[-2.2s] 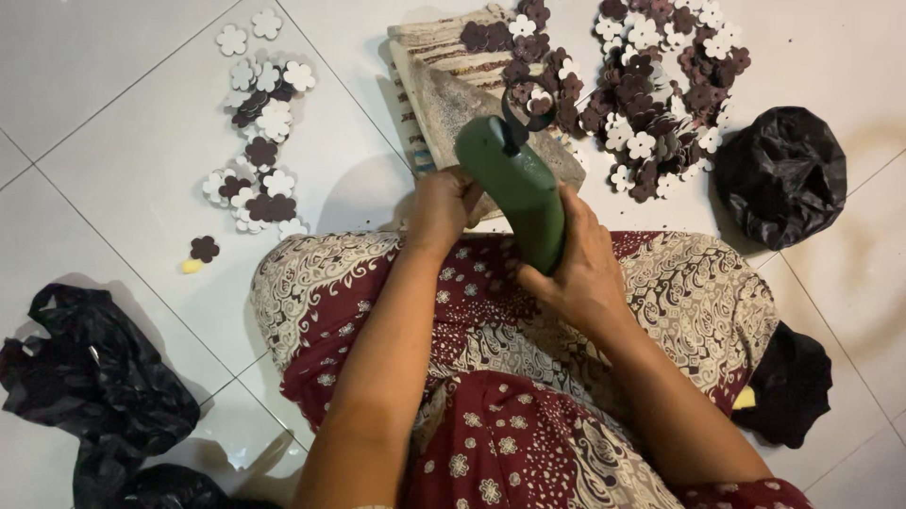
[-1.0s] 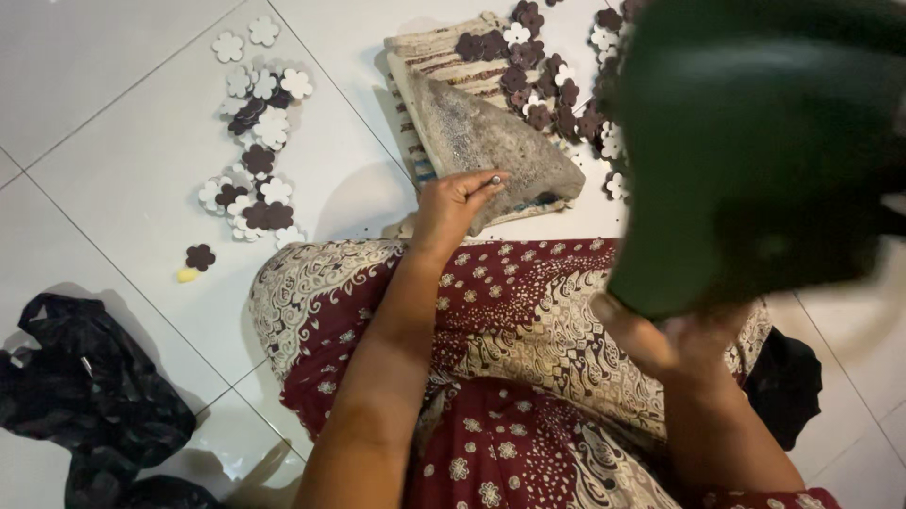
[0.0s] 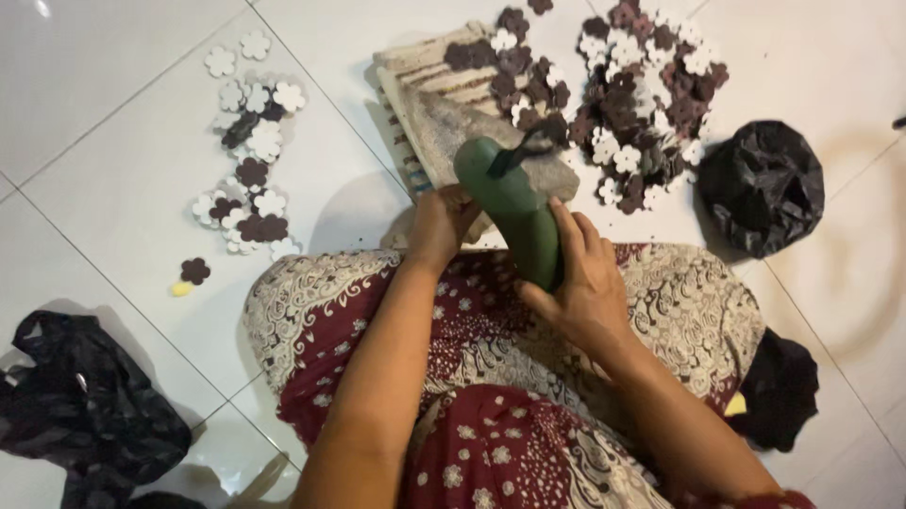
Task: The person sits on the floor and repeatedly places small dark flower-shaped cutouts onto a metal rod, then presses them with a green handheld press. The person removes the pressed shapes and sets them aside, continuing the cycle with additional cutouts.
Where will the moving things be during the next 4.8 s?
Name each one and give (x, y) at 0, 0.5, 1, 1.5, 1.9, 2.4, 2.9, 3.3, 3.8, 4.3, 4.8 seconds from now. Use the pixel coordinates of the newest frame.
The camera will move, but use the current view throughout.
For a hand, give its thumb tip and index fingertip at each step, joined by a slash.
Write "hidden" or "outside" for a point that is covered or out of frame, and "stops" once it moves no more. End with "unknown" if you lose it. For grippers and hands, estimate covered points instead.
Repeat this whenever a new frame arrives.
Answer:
green plastic shoe last: (512, 205) (642, 219) (517, 147) (521, 162) stops
metal nail punch: (490, 189) (491, 188) (476, 180) (491, 211) (439, 195) (418, 167) (405, 152) (337, 104) (360, 80) (293, 69) (327, 89)
dark brown flower cutout: hidden hidden hidden (511, 216) (503, 220) (569, 171) hidden hidden hidden hidden hidden
small bunch of white and brown flower cutouts: (251, 170) (251, 170) (251, 170) (251, 170) (251, 170) (251, 170) (251, 170) (256, 140) (250, 116) (290, 170) (342, 197)
white flower cutout: (219, 61) (219, 61) (219, 61) (219, 61) (219, 61) (219, 61) (219, 61) (219, 61) (219, 61) (219, 61) (224, 79)
left hand: (482, 199)/(490, 199) (493, 194)/(501, 179) (486, 185)/(487, 171) (501, 215)/(500, 199) (440, 192)/(437, 172) (419, 171)/(418, 151) (413, 140)/(400, 108) (351, 102)/(332, 63) (371, 72)/(359, 49) (308, 68)/(293, 46) (337, 82)/(317, 54)
right hand: (527, 291)/(562, 208) (549, 281)/(563, 276) (522, 217)/(564, 139) (507, 223)/(514, 203) (514, 231)/(516, 210) (578, 187)/(583, 167) (375, 199)/(366, 172) (255, 263)/(196, 235) (266, 175)/(249, 114) (282, 175)/(255, 128) (248, 142)/(220, 79)

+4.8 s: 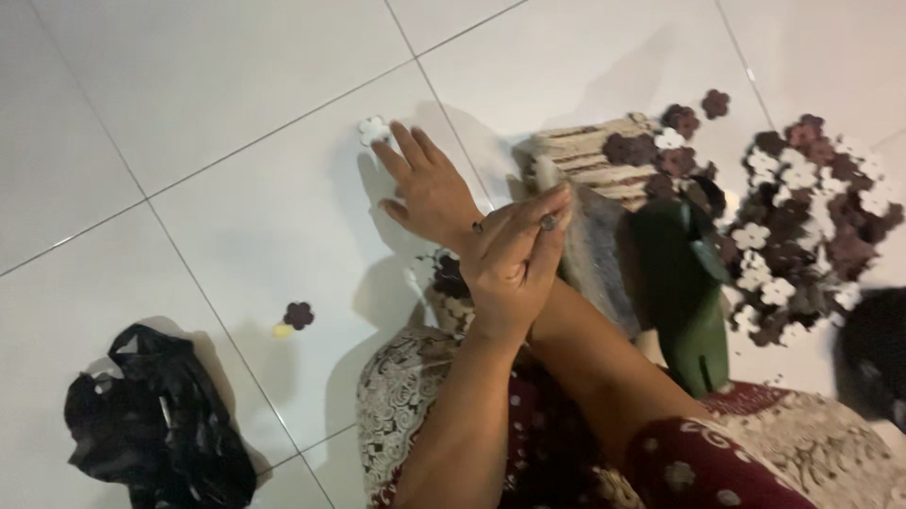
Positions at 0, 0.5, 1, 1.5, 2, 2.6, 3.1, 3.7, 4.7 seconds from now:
green plastic shoe last: (682, 294) (682, 294) (682, 294) (682, 294) (682, 294) (706, 271) (759, 271) stops
metal nail punch: (549, 223) (548, 198) (469, 179) (541, 193) (600, 237) (606, 271) (621, 262) (628, 305) (625, 294)
dark brown flower cutout: (299, 315) (299, 315) (442, 312) (600, 308) (599, 296) stops
left hand: (558, 214)/(557, 189) (565, 187)/(554, 160) (483, 173)/(478, 153) (555, 201)/(558, 171) (611, 253)/(618, 223) (615, 281)/(621, 258) (631, 270)/(631, 254) (620, 316)/(627, 293) (639, 297)/(644, 290)
right hand: (385, 206)/(377, 140) (402, 256)/(415, 224) (319, 286)/(295, 281) (610, 319)/(611, 299) (662, 330)/(671, 304) (684, 355)/(774, 296) (727, 349)/(815, 300) (725, 347)/(814, 299) (722, 343)/(811, 297)

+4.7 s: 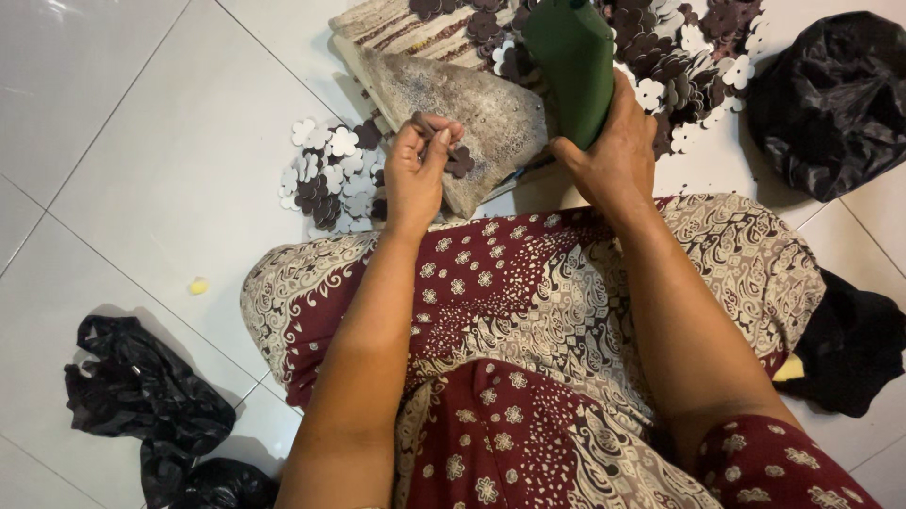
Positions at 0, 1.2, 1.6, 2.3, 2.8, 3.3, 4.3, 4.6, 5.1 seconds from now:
green plastic shoe last: (573, 71) (493, 151) (496, 149) (492, 154) (782, 96) (477, 118) (638, 144) (503, 96) (515, 93)
metal nail punch: (430, 133) hidden hidden hidden (471, 139) (461, 140) (475, 136) (473, 133) (455, 136)
dark brown flower cutout: (459, 161) hidden hidden hidden hidden hidden hidden hidden (484, 151)
left hand: (446, 131)/(447, 123) (461, 163)/(468, 143) (445, 171)/(462, 136) (468, 170)/(466, 143) (470, 151)/(480, 132) (469, 141)/(472, 124) (476, 151)/(482, 131) (466, 152)/(475, 132) (464, 140)/(466, 121)
right hand: (557, 152)/(619, 70) (513, 242)/(555, 144) (515, 248)/(556, 142) (505, 250)/(547, 144) (539, 208)/(538, 158) (503, 246)/(541, 122) (511, 228)/(540, 165) (506, 203)/(562, 91) (491, 167)/(508, 119)

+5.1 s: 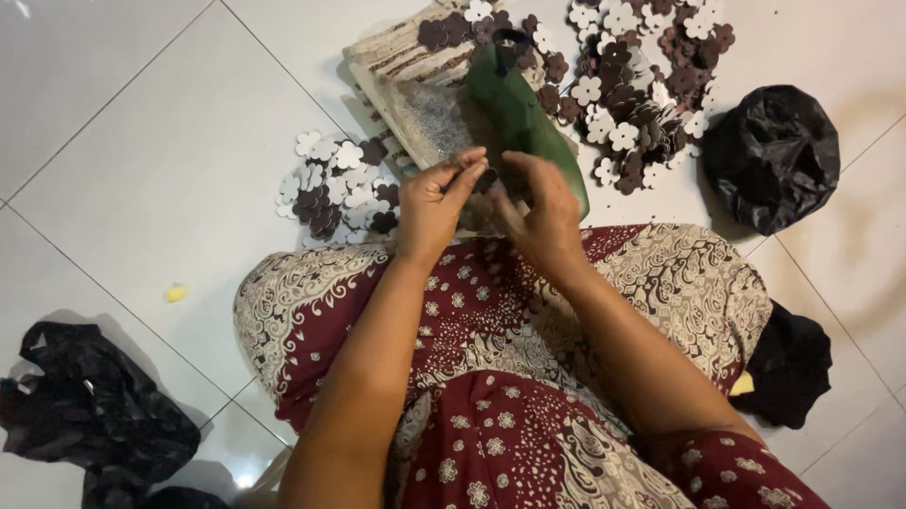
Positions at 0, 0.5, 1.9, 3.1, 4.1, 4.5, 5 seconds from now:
green plastic shoe last: (521, 124) (521, 124) (521, 124) (521, 124) (508, 110) (507, 108) (513, 118)
metal nail punch: (469, 164) (447, 172) (331, 95) (394, 112) (442, 136) (448, 142) (462, 155)
left hand: (477, 168)/(479, 152) (452, 167)/(450, 148) (337, 91)/(330, 65) (400, 105)/(403, 85) (456, 145)/(458, 131) (457, 151)/(461, 137) (467, 167)/(475, 153)
right hand: (498, 193)/(516, 153) (484, 200)/(486, 185) (385, 229)/(381, 220) (463, 179)/(470, 173) (521, 146)/(558, 109) (520, 146)/(552, 112) (503, 201)/(560, 121)

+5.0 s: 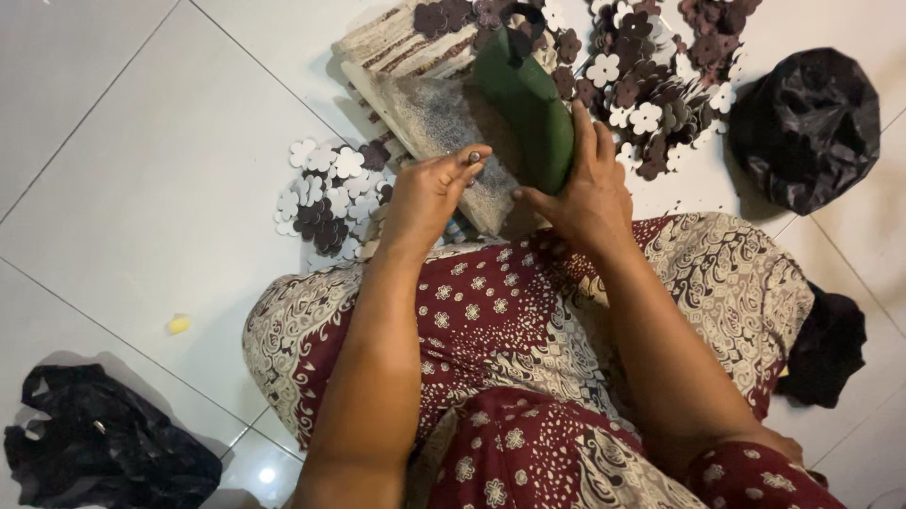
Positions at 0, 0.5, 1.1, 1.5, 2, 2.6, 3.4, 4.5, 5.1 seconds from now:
green plastic shoe last: (528, 110) (603, 113) (512, 165) (508, 156) (612, 108) (512, 154) (542, 130) (535, 110) (535, 110)
metal nail punch: (474, 157) (485, 152) (485, 151) (484, 150) (483, 150) (483, 150) (482, 150) (463, 135) (439, 138)
left hand: (481, 170)/(488, 153) (481, 172)/(487, 170) (468, 171)/(484, 147) (457, 181)/(471, 146) (477, 168)/(485, 166) (471, 167)/(478, 158) (477, 167)/(480, 160) (472, 143)/(474, 126) (463, 134)/(458, 131)
right hand: (521, 202)/(581, 109) (574, 283)/(645, 184) (528, 259)/(572, 157) (529, 258)/(569, 155) (567, 277)/(631, 175) (534, 273)/(574, 161) (550, 269)/(592, 162) (498, 178)/(518, 137) (491, 170)/(501, 149)

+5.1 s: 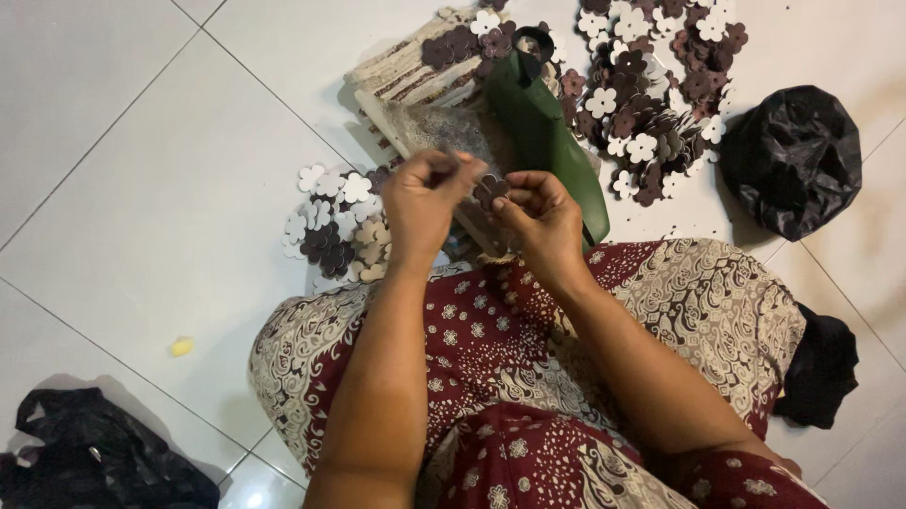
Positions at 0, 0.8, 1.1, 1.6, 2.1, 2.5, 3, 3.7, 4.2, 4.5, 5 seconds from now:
green plastic shoe last: (546, 144) (546, 144) (546, 144) (546, 144) (546, 144) (540, 132) (538, 128) (541, 144) (765, 182) (515, 199) (843, 158)
metal nail punch: (450, 170) (301, 127) (316, 127) (374, 127) (455, 152) (460, 159) (465, 162) (495, 183) stops
left hand: (473, 166)/(468, 163) (299, 126)/(284, 102) (314, 123)/(305, 101) (375, 122)/(371, 103) (465, 155)/(467, 138) (470, 168)/(475, 155) (476, 171)/(480, 158) (496, 195)/(498, 178) (483, 195)/(491, 193) (476, 196)/(488, 182) (485, 193)/(489, 201)
right hand: (499, 200)/(508, 180) (483, 210)/(475, 183) (404, 259)/(394, 241) (465, 217)/(469, 208) (514, 207)/(516, 192) (555, 176)/(590, 133) (554, 178)/(584, 135) (538, 223)/(586, 136) (580, 272)/(590, 261) (538, 296)/(572, 182) (629, 307)/(703, 238)

